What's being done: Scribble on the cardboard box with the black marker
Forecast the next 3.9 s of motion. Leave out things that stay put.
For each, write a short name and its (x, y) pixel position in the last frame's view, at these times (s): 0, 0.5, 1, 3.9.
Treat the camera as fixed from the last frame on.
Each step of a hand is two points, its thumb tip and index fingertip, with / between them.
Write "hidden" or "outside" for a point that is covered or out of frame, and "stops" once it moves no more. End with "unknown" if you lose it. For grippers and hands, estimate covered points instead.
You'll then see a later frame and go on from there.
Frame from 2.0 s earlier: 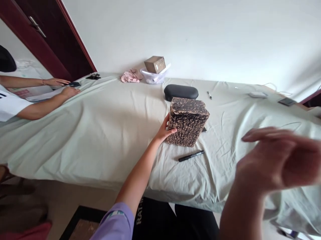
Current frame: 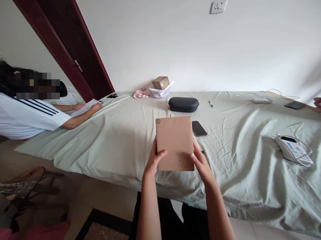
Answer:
black marker: hidden (197, 157) (200, 152) (212, 159)
black marker cap: hidden (192, 159) (195, 148) hidden
left hand: (166, 149)/(159, 135) (161, 146)/(155, 136) (167, 150)/(154, 135) (173, 166)/(161, 138)
right hand: (190, 151)/(190, 139) (195, 160)/(190, 157) (201, 154)/(200, 153) (183, 163)/(191, 139)

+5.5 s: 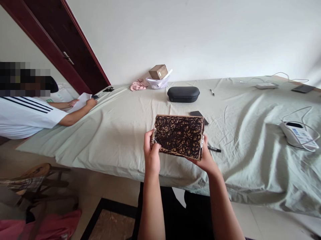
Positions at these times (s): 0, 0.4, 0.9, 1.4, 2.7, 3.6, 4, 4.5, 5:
scribbled cardboard box: (179, 137) (177, 135) (183, 141) (180, 137) (175, 133) (176, 131) (176, 131) (176, 132) (168, 128)
black marker: (214, 149) (214, 149) (214, 149) (211, 144) (216, 139) (210, 155) (212, 155) (223, 156) (215, 148)
left hand: (159, 143)/(157, 131) (160, 139)/(158, 131) (171, 145)/(162, 128) (165, 143)/(163, 129) (162, 136)/(154, 131) (171, 142)/(158, 128) (171, 143)/(159, 128) (170, 142)/(159, 129) (166, 142)/(153, 126)
right hand: (183, 155)/(195, 129) (183, 156)/(194, 130) (207, 140)/(191, 138) (203, 144)/(201, 142) (211, 133)/(203, 129) (195, 149)/(193, 151) (196, 149)/(195, 152) (210, 148)/(211, 150) (213, 146)/(214, 139)

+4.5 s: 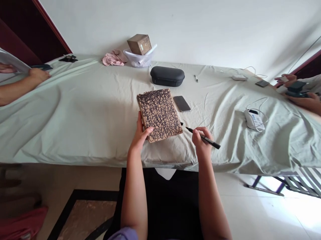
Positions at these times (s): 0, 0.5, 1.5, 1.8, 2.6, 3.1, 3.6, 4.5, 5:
scribbled cardboard box: (160, 115) (151, 111) (152, 112) (152, 112) (146, 109) (144, 108) (146, 109) stops
black marker: (203, 138) (195, 132) (189, 127) (185, 125) (180, 126) (178, 117) (190, 120) (184, 118) (189, 121)
black marker cap: (182, 124) (182, 124) (182, 124) (178, 122) (175, 122) (177, 111) (192, 108) (186, 110) (191, 117)
left hand: (152, 126)/(141, 112) (148, 126)/(133, 109) (147, 124)/(136, 108) (148, 124)/(137, 108) (142, 123)/(131, 109) stops
right hand: (192, 131)/(193, 133) (194, 130)/(195, 123) (191, 128)/(189, 126) (189, 127)/(185, 123) (182, 129)/(178, 121) (179, 114)/(177, 117) (195, 108)/(192, 115) (188, 110)/(181, 116) (191, 112)/(187, 122)

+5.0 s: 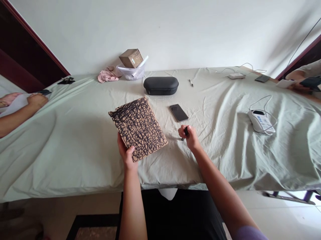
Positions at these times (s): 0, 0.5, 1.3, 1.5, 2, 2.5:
black marker: (186, 134) (184, 135) (174, 133) stops
black marker cap: (187, 131) (185, 134) (167, 133) stops
right hand: (186, 125)/(184, 136) (184, 130)/(182, 136) (173, 114)/(182, 111) (173, 114)/(183, 112) (172, 114)/(183, 112) (172, 115)/(184, 109)

